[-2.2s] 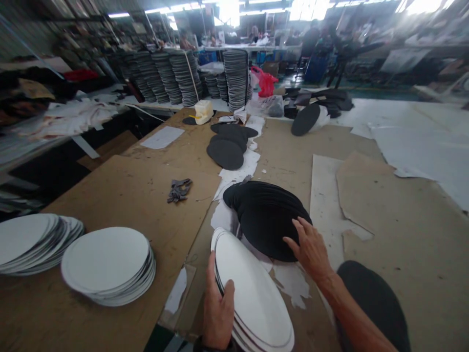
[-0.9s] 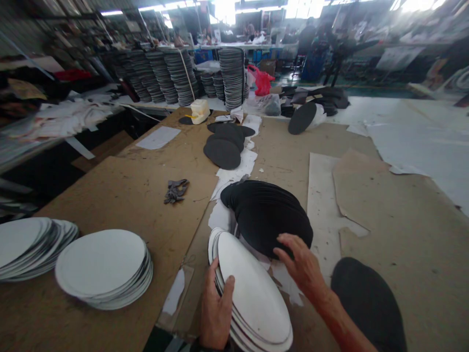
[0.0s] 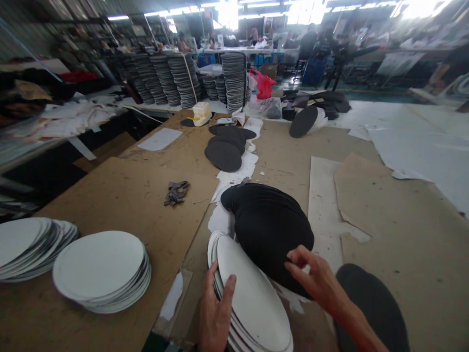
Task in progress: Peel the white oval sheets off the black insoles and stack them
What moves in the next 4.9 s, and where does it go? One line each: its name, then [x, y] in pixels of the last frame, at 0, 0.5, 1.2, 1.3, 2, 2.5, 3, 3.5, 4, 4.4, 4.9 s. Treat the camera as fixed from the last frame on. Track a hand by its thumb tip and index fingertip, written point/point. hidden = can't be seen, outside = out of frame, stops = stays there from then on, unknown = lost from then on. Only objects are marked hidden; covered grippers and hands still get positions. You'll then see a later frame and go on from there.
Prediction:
black and white oval insole: [276, 249] [254, 292] [255, 292] [255, 292] [254, 292] [253, 299] hidden hidden hidden hidden hidden
black and white oval insole: hidden [274, 231] [273, 232] [273, 232] [272, 234] [259, 262] [253, 284] [252, 286] hidden hidden hidden
black and white oval insole: hidden hidden hidden hidden hidden hidden [272, 232] [275, 244] [253, 283] [252, 283] hidden
black and white oval insole: hidden hidden hidden hidden hidden hidden hidden hidden [272, 229] [272, 232] [264, 256]
right hand: [287, 263]/[292, 266] [301, 235]/[305, 226] [304, 235]/[308, 240] [303, 236]/[305, 235] [299, 235]/[304, 234] [294, 303]/[288, 300] [293, 230]/[296, 222] [293, 250]/[299, 254] [290, 235]/[293, 226] [293, 228]/[298, 225] unknown

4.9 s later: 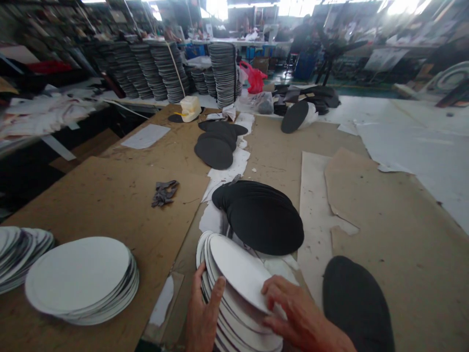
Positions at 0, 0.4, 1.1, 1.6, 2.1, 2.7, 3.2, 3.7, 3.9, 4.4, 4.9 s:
black and white oval insole: [257, 255] [248, 286] [247, 287] hidden hidden hidden hidden hidden hidden hidden hidden
black and white oval insole: hidden [265, 225] [264, 228] [239, 263] [243, 281] hidden hidden hidden hidden hidden hidden
black and white oval insole: hidden hidden hidden hidden [265, 223] [238, 269] [243, 280] [242, 279] [243, 279] hidden hidden
black and white oval insole: hidden hidden hidden hidden hidden hidden [263, 218] [263, 221] [264, 222] [240, 252] [239, 276]

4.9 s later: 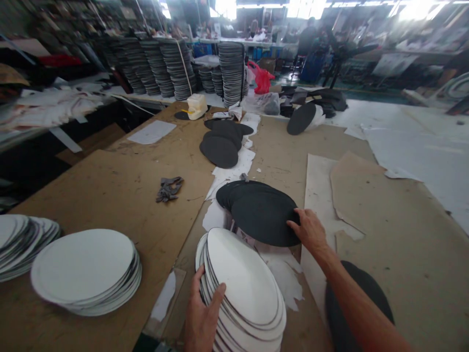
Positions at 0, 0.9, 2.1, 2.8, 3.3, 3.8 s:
stack of white oval sheets: [240, 294] [238, 295] [240, 294] [239, 297] [236, 313] [247, 269]
black and white oval insole: [267, 219] [240, 276] hidden hidden hidden hidden
black and white oval insole: hidden hidden [267, 228] [264, 230] [236, 270] hidden
left hand: [218, 280]/[204, 267] [217, 277]/[205, 267] [219, 279]/[203, 268] [218, 281]/[203, 268] [217, 285]/[203, 268] [237, 283]/[215, 246]
right hand: [290, 220]/[295, 212] [266, 322]/[265, 315] [293, 223]/[296, 226] [287, 228]/[293, 233] [260, 312]/[254, 286] [275, 305]/[265, 265]

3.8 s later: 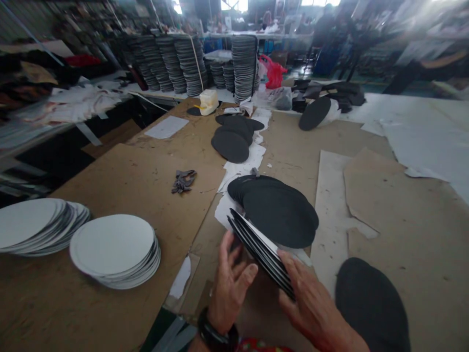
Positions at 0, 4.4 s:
stack of white oval sheets: [261, 254] [99, 249]
left hand: [253, 264]/[231, 231] [241, 244]/[243, 239]
right hand: [286, 290]/[278, 253] [282, 231]/[272, 219]

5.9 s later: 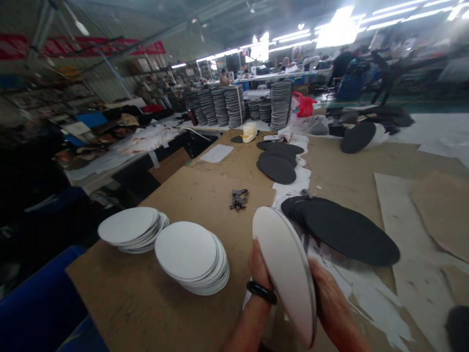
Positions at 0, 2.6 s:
left hand: [259, 237]/[273, 243] [340, 194]/[326, 194]

